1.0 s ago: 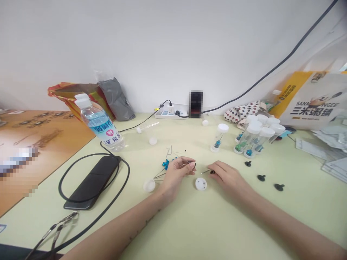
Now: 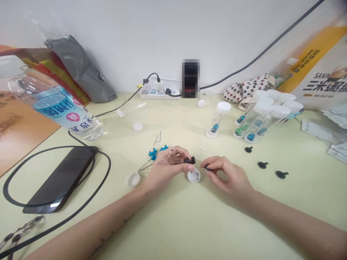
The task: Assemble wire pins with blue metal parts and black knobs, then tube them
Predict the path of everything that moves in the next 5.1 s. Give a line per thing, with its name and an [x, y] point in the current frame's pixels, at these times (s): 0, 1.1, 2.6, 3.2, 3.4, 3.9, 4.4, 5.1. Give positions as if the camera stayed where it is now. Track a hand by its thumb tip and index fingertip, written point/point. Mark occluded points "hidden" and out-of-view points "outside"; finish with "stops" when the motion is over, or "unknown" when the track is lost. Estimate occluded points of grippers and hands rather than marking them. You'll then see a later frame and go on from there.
black metal part with wire pins: [185, 160] [187, 158] [192, 164] [192, 169] [192, 170] [194, 172] stops
left hand: [195, 167]/[190, 161] [190, 159]/[189, 157] [194, 165]/[195, 160] [196, 171]/[195, 168] [197, 173]/[195, 169] [198, 174]/[195, 171] [199, 176]/[196, 172] [199, 178]/[196, 172]
right hand: [210, 172]/[210, 172] [208, 168]/[198, 162] [209, 169]/[205, 160] [211, 176]/[207, 172] [211, 176]/[207, 174] [217, 180]/[209, 179] [214, 179]/[209, 175] [213, 178]/[209, 172]

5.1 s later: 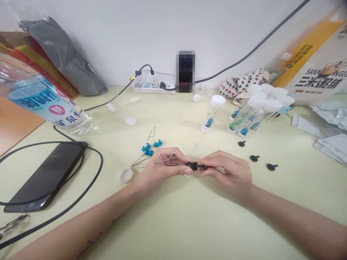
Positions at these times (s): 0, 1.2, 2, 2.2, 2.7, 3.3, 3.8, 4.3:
black knob screw: [203, 167] [203, 165] [202, 167] [202, 167] [200, 160] [201, 162] stops
left hand: [192, 171]/[190, 166] [193, 172]/[191, 166] [193, 170]/[190, 165] [193, 170]/[191, 165] [189, 163]/[187, 159] [191, 167]/[189, 162] [192, 167]/[189, 164] [192, 170]/[190, 164]
right hand: [205, 171]/[201, 165] [204, 168]/[203, 167] [203, 163]/[201, 171] [204, 163]/[200, 167] [202, 168]/[199, 157] [202, 168]/[201, 164] [202, 167]/[199, 167] [202, 165]/[199, 169]

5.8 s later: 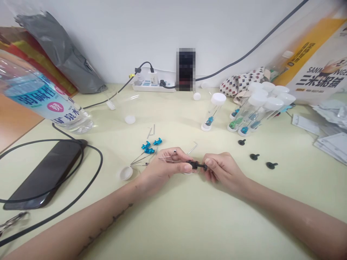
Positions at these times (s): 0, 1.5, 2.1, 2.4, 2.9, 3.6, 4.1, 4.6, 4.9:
black metal part with wire pins: [188, 163] [187, 161] [187, 162] [188, 161] [186, 158] [187, 160] [184, 154] [186, 159] [186, 159]
black knob screw: [204, 166] [202, 164] [202, 163] [202, 162] [201, 160] [201, 161] [198, 155] [201, 160] [201, 161]
left hand: [192, 168]/[189, 163] [191, 165]/[188, 162] [192, 165]/[188, 162] [192, 165]/[188, 162] [189, 161]/[186, 158] [192, 164]/[187, 160] [186, 158]/[184, 155] [189, 162]/[186, 159] [190, 163]/[186, 159]
right hand: [204, 160]/[208, 178] [201, 168]/[201, 167] [201, 168]/[201, 167] [201, 167]/[199, 163] [203, 165]/[200, 158] [202, 167]/[199, 163] [203, 165]/[200, 148] [206, 165]/[200, 158] [205, 164]/[199, 158]

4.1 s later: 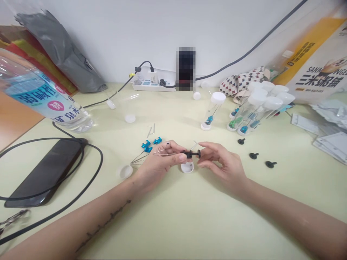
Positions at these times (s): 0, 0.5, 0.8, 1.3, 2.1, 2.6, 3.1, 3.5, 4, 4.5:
right hand: [202, 163]/[200, 147] [205, 163]/[199, 156] [205, 163]/[198, 157] [206, 162]/[200, 153] [205, 162]/[200, 158] [204, 161]/[200, 147] [204, 162]/[199, 157] [204, 162]/[199, 159] [205, 160]/[199, 152] [203, 162]/[199, 158]

